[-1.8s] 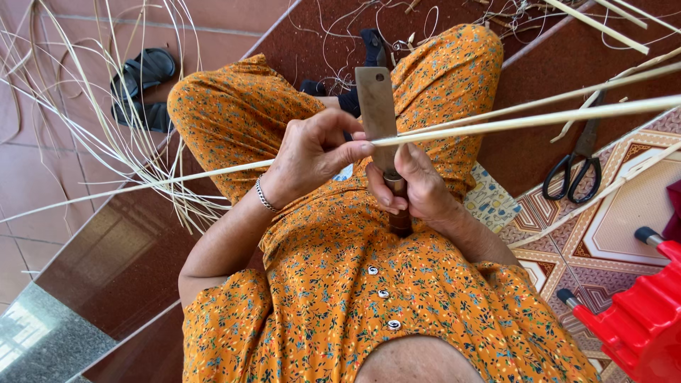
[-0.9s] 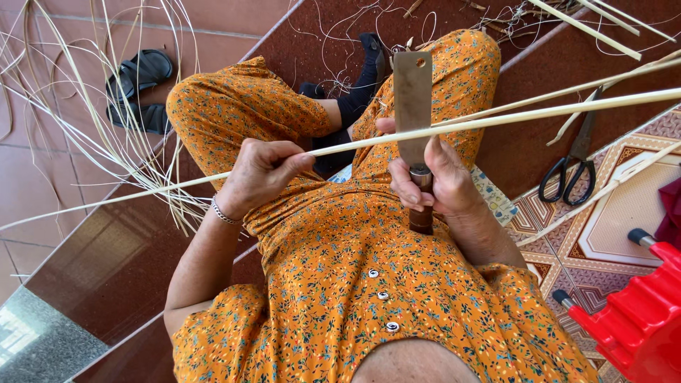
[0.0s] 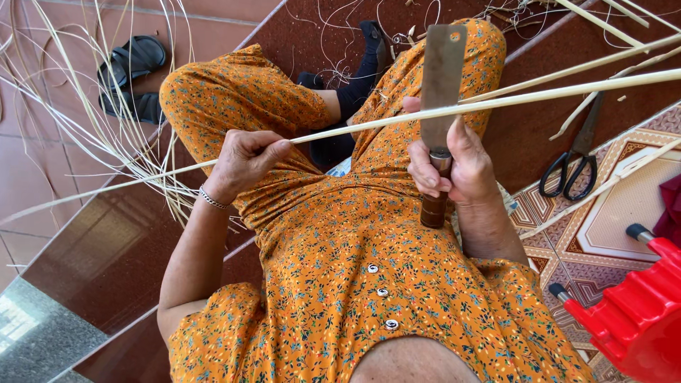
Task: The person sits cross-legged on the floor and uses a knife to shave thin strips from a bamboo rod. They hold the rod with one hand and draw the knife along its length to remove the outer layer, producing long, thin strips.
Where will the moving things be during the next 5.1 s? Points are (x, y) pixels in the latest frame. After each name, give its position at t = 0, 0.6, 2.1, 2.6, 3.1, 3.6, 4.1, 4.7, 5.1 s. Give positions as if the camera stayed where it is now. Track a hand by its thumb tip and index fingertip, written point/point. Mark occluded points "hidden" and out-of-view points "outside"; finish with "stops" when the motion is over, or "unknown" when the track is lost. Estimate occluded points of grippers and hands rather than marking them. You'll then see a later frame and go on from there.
knife with wooden handle: (438, 128) (404, 114) (380, 100) (389, 95) (360, 117) (388, 121) (373, 133) (405, 120) (364, 141)
long pale bamboo strip: (346, 130) (369, 104) (331, 93) (334, 75) (367, 72) (341, 110) (347, 128) (338, 129) (350, 132)
left hand: (287, 145)/(286, 148) (340, 124)/(332, 75) (216, 56)/(259, 75) outside/(329, 5) (387, 16)/outside (325, 116)/(325, 108) (341, 130)/(338, 132) (320, 136)/(306, 146) (342, 133)/(325, 144)
right hand: (467, 119)/(410, 102) (426, 98)/(374, 97) (397, 73)/(356, 75) (414, 67)/(365, 61) (363, 94)/(331, 100) (407, 109)/(348, 105) (394, 122)/(349, 119) (419, 110)/(361, 111) (384, 126)/(339, 130)

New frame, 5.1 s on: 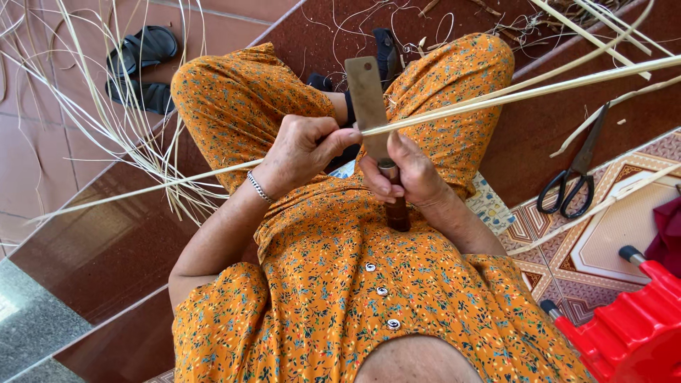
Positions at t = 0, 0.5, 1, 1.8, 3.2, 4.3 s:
knife with wooden handle: (378, 144) (397, 134) (371, 146) (349, 148) (371, 138) (352, 127)
long pale bamboo strip: (364, 133) (352, 132) (357, 139) (339, 141) (410, 74) (351, 79)
left hand: (356, 133)/(337, 144) (317, 146)/(310, 151) (337, 151)/(339, 120) (302, 155)/(285, 104) (396, 83)/(396, 90) (351, 55)/(333, 27)
right hand: (399, 130)/(353, 131) (424, 121)/(372, 116) (393, 134)/(348, 133) (369, 134)/(323, 134) (363, 105)/(358, 137) (347, 93)/(325, 117)

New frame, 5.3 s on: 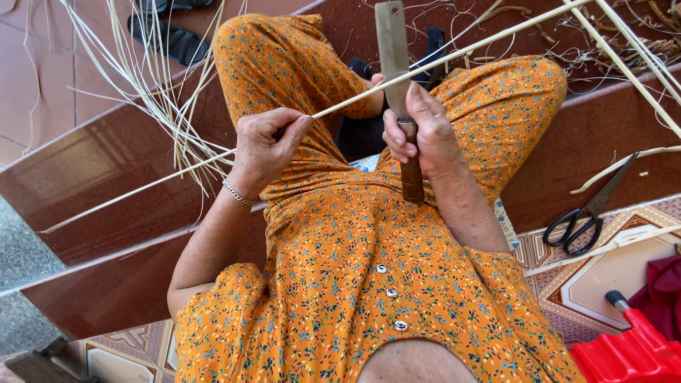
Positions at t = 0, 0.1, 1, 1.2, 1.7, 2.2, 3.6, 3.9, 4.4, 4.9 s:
knife with wooden handle: (400, 102) (396, 103) (409, 106) (417, 106) (436, 84) (356, 109) (412, 89) (447, 65) (405, 84) (391, 98)
long pale bamboo strip: (340, 105) (336, 106) (277, 38) (287, 40) (295, 85) (313, 99) (289, 125) (285, 120) (320, 93) (316, 116)
left hand: (308, 120)/(305, 120) (311, 121)/(307, 119) (265, 43)/(258, 47) (273, 50)/(268, 43) (258, 95)/(258, 97) (302, 108)/(300, 99) (260, 139)/(260, 137) (232, 145)/(234, 141) (314, 97)/(311, 96) (304, 122)/(302, 123)
right hand: (418, 85)/(377, 79) (412, 85)/(374, 79) (420, 82)/(386, 87) (427, 84)/(399, 70) (437, 82)/(429, 36) (354, 111)/(347, 82) (409, 83)/(411, 58) (442, 62)/(445, 44) (400, 88)/(401, 60) (391, 100)/(385, 76)

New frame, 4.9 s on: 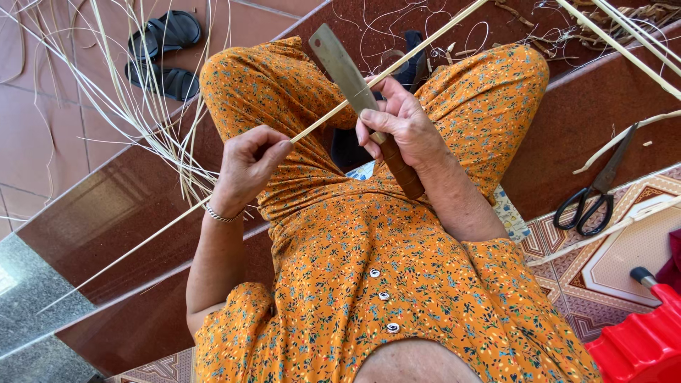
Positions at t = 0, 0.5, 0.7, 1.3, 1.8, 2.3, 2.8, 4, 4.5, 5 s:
knife with wooden handle: (366, 110) (388, 102) (401, 91) (445, 77) (399, 104) (379, 118) (362, 123) (406, 94) (382, 116) (377, 120)
long pale bamboo strip: (298, 137) (291, 141) (288, 139) (271, 137) (273, 141) (340, 105) (332, 100) (313, 131) (305, 127) (319, 127)
left hand: (289, 145)/(287, 146) (257, 162)/(260, 161) (244, 165)/(247, 164) (223, 167)/(226, 166) (254, 151)/(253, 150) (332, 91)/(325, 97) (329, 102)/(326, 94) (284, 148)/(290, 151) (279, 143)/(283, 144) (282, 147)/(289, 146)
right hand: (366, 112)/(358, 91) (388, 101)/(384, 82) (397, 93)/(395, 75) (443, 66)/(438, 35) (398, 99)/(386, 67) (377, 114)/(368, 82) (356, 120)/(347, 95) (403, 98)/(401, 80) (384, 121)/(374, 83) (379, 130)/(367, 94)

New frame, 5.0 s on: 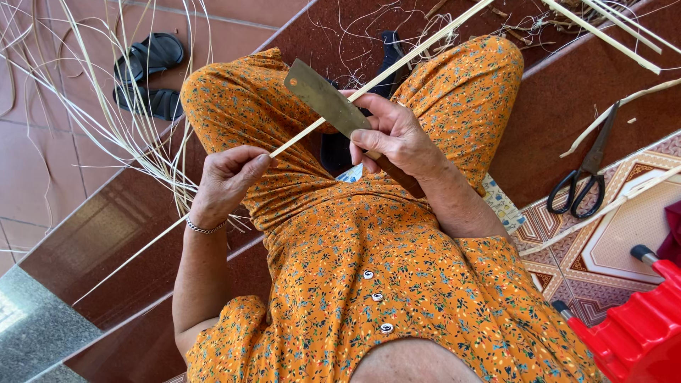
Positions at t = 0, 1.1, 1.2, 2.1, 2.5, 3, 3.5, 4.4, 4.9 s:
knife with wooden handle: (353, 126) (345, 138) (342, 136) (368, 114) (376, 108) (450, 83) (401, 97) (382, 106) (365, 119)
long pale bamboo strip: (298, 137) (284, 140) (289, 142) (282, 139) (281, 147) (275, 152) (275, 157) (284, 147) (326, 122)
left hand: (265, 161)/(272, 159) (260, 158)/(264, 153) (263, 159)/(266, 155) (261, 155)/(264, 152) (269, 157)/(268, 154) (266, 160)/(267, 158) (265, 164)/(266, 160) (257, 161)/(259, 162) (323, 127)/(320, 123)
right hand: (356, 135)/(341, 101) (346, 144)/(333, 102) (343, 141)/(329, 108) (367, 123)/(386, 67) (372, 110)/(383, 67) (453, 66)/(469, 29) (402, 92)/(405, 47) (377, 110)/(371, 81) (363, 130)/(355, 107)

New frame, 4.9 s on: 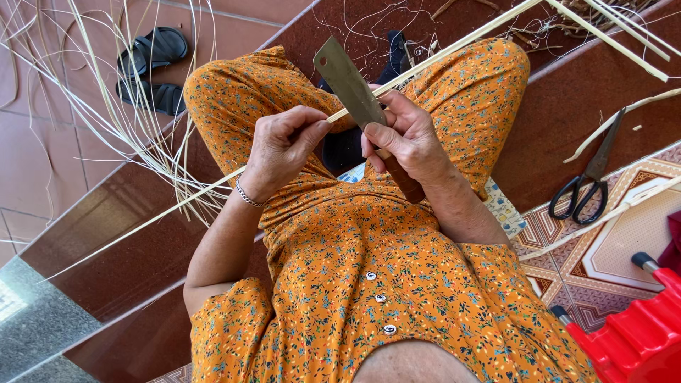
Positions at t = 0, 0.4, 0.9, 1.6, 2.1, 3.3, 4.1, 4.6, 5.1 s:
knife with wooden handle: (369, 117) (383, 110) (416, 93) (480, 79) (378, 116) (547, 90) (384, 114) (396, 104) (467, 80)
long pale bamboo strip: (330, 119) (327, 129) (323, 134) (319, 130) (353, 117) (334, 126) (328, 105) (328, 120) (314, 126)
left hand: (327, 125)/(324, 121) (320, 137)/(320, 135) (307, 144)/(307, 142) (250, 158)/(255, 152) (346, 120)/(345, 118) (250, 148)/(254, 146) (319, 110)/(318, 105) (322, 127)/(320, 122) (283, 139)/(282, 135)
right hand: (367, 128)/(360, 104) (382, 123)/(372, 97) (407, 105)/(401, 79) (477, 80)/(478, 74) (378, 129)/(375, 118) (554, 81)/(542, 58) (387, 119)/(376, 76) (400, 111)/(398, 86) (464, 88)/(467, 65)

